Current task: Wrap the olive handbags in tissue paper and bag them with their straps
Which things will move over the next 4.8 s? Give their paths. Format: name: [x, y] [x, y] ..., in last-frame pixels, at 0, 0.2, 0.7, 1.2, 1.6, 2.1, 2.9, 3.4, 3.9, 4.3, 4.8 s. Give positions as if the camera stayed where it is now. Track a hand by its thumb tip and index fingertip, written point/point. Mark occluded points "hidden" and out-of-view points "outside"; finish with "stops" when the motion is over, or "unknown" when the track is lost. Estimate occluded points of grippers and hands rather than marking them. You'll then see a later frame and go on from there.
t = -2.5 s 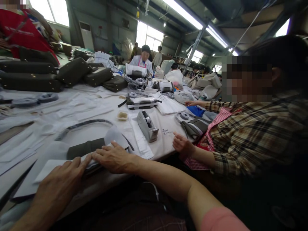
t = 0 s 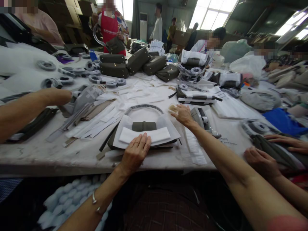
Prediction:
white tissue paper strip: hidden hidden hidden hidden [187, 133] [181, 156] [173, 151] [171, 151] [166, 155] [167, 160] [167, 160]
right hand: [172, 113]/[173, 111] [166, 131]/[167, 129] [158, 142]/[154, 138] [159, 146]/[158, 140] [184, 151]/[183, 148] [178, 165]/[177, 166] [181, 111]/[181, 111] [174, 120]/[173, 118] [158, 113]/[157, 112] [164, 103]/[163, 104] [154, 115]/[154, 113]

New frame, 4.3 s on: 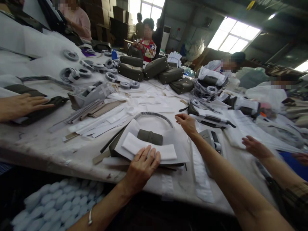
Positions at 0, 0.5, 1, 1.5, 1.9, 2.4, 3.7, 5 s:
right hand: [175, 117]/[174, 117] [161, 126]/[162, 125] [163, 120]/[166, 120] [159, 135]/[160, 135] [156, 132]/[159, 132] [158, 123]/[161, 123] [171, 171]/[169, 172] [177, 181]/[177, 183]

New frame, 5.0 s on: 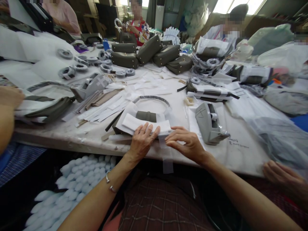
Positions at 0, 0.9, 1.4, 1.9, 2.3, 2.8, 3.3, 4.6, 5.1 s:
white tissue paper strip: [167, 160] [167, 160] [169, 157] [165, 147] [165, 132] [164, 125] [165, 127] [166, 127] [166, 129]
left hand: [152, 135]/[159, 128] [159, 136]/[163, 131] [159, 136]/[164, 132] [158, 138]/[164, 134] [163, 135]/[160, 136] [159, 132]/[160, 135] stops
right hand: [167, 142]/[167, 144] [168, 141]/[165, 137] [173, 158]/[163, 155] [169, 146]/[162, 147] [161, 129]/[163, 132] [163, 115]/[168, 121] [163, 116]/[165, 121] [164, 119]/[166, 123] [165, 118]/[163, 116]

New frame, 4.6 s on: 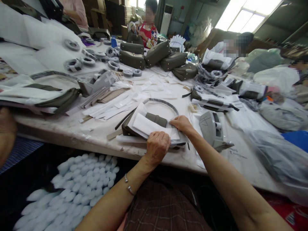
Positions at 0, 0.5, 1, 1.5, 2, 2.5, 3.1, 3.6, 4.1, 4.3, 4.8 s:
white tissue paper strip: [172, 132] [172, 133] [173, 133] [174, 133] [176, 161] [175, 170] [174, 135] [172, 134] [175, 131] stops
left hand: [168, 137]/[168, 140] [168, 137]/[168, 139] [168, 137]/[168, 139] [169, 139]/[170, 139] [171, 144]/[172, 146] [170, 144]/[172, 145] [169, 139]/[169, 142] [175, 146]/[175, 140] [175, 148]/[177, 139] [175, 148]/[177, 140] [174, 145]/[177, 140]
right hand: [170, 123]/[173, 127] [172, 122]/[169, 119] [173, 124]/[170, 123] [175, 136]/[174, 137] [183, 167]/[176, 173] [179, 178]/[182, 187] [169, 129]/[169, 131] [169, 128]/[170, 130] [180, 124]/[180, 125] [224, 127]/[224, 127] [225, 133]/[222, 137]

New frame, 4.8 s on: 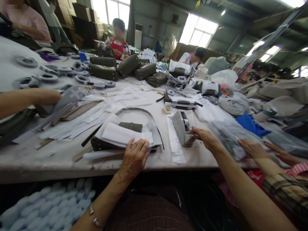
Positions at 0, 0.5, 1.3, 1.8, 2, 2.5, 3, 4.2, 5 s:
olive handbag with white padding: [127, 135] [126, 134] [126, 135] [126, 136] [126, 136] [126, 135] [126, 137] [139, 135] [142, 135]
white tissue paper strip: [146, 136] [147, 136] [147, 135] [148, 138] [149, 136] [149, 137] [146, 138] [158, 131] [158, 131]
piece of clear tape: hidden [196, 137] [188, 139] [140, 133] [143, 130] [146, 132] hidden hidden hidden
left hand: [148, 150]/[150, 143] [148, 149]/[151, 143] [147, 150]/[150, 143] [146, 149]/[149, 143] [146, 149]/[148, 143] [147, 149]/[148, 143] [146, 149]/[148, 143] [133, 134]/[132, 129] [127, 125]/[128, 125]
right hand: [191, 129]/[191, 132] [199, 138]/[200, 140] [188, 141]/[190, 143] [146, 136]/[144, 134] [145, 130]/[144, 129] [146, 130]/[146, 131] [140, 137]/[137, 134] [134, 150]/[130, 139] [134, 151]/[129, 139]

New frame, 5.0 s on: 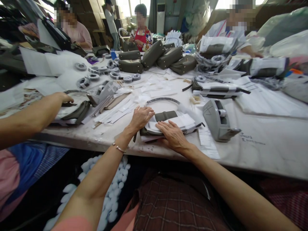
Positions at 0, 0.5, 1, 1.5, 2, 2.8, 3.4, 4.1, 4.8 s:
white tissue paper strip: hidden hidden hidden hidden hidden hidden [206, 138] [207, 137] [156, 134]
left hand: [153, 113]/[153, 113] [151, 138]/[156, 132] [153, 135]/[156, 130] [154, 131]/[157, 127] [151, 135]/[155, 128] [154, 135]/[156, 127] [154, 135]/[156, 128] [154, 136]/[156, 128] [152, 136]/[155, 132]
right hand: [160, 137]/[156, 126] [164, 135]/[156, 129] [160, 138]/[156, 127] [158, 131]/[159, 130] [183, 101]/[182, 99] [191, 97]/[192, 95] [204, 133]/[204, 128] [211, 134]/[213, 135] [156, 108]/[155, 108]

